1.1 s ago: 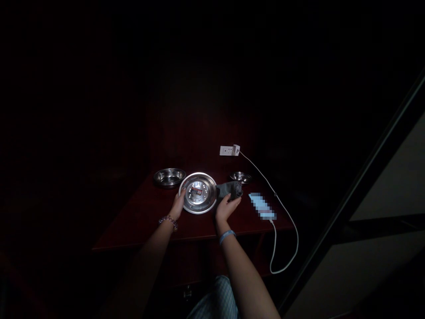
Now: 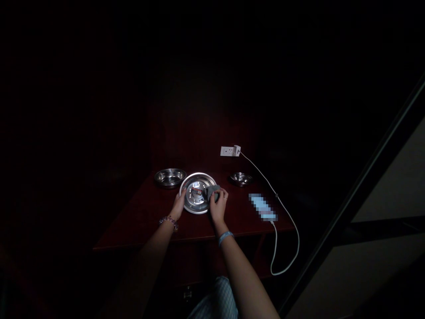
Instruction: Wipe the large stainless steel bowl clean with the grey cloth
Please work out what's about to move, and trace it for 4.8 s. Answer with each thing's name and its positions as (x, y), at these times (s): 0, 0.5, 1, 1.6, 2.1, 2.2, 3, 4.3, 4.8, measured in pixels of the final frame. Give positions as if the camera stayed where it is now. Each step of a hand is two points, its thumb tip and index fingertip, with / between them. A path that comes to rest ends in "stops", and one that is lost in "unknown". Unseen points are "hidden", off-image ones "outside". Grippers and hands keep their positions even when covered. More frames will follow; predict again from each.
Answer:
large stainless steel bowl: (199, 192) (199, 194) (208, 188) (204, 188) (206, 192) (205, 192) (205, 188) (202, 192) (204, 188)
left hand: (187, 187)/(189, 186) (187, 188)/(189, 186) (199, 195)/(197, 185) (198, 199)/(200, 195) unknown

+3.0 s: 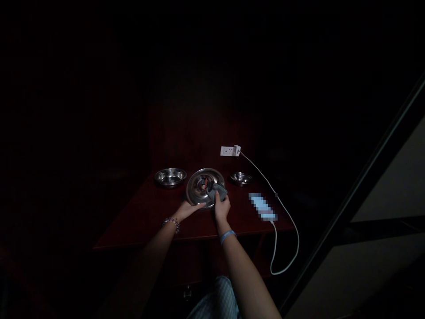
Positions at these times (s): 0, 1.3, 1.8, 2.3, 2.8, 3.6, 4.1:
grey cloth: (218, 191) (215, 194) (217, 192) (214, 194) (210, 194) (211, 195) (216, 193)
left hand: (204, 203)/(203, 192) (192, 190)/(193, 188) (195, 193)/(194, 186) (198, 197)/(198, 191) (193, 193)/(193, 189) stops
right hand: (217, 191)/(218, 192) (215, 194)/(216, 193) (217, 192)/(217, 191) (214, 193)/(214, 192) (208, 194)/(208, 195) (210, 194)/(210, 194) (214, 193)/(214, 193)

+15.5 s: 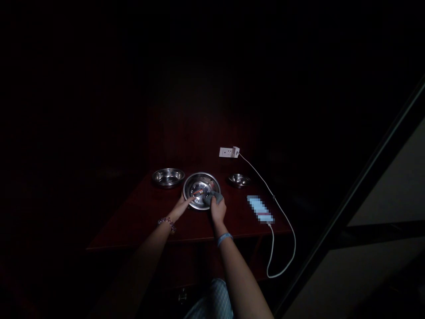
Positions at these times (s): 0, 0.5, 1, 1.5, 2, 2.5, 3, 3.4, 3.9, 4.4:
left hand: (194, 196)/(190, 186) (188, 191)/(191, 191) (190, 190)/(191, 186) (196, 196)/(194, 192) (187, 190)/(190, 192) (191, 190)/(191, 187) (197, 195)/(195, 188) (191, 194)/(190, 190) (187, 189)/(190, 187) (187, 189)/(190, 187)

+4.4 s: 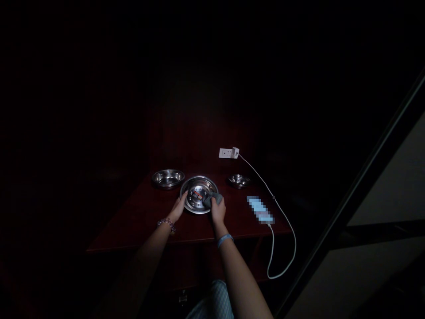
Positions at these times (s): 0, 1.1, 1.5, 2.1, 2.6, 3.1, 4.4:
left hand: (187, 190)/(190, 188) (188, 190)/(190, 188) (188, 191)/(188, 187) (195, 195)/(196, 190) (189, 193)/(191, 192) (187, 190)/(190, 187) (185, 190)/(192, 193)

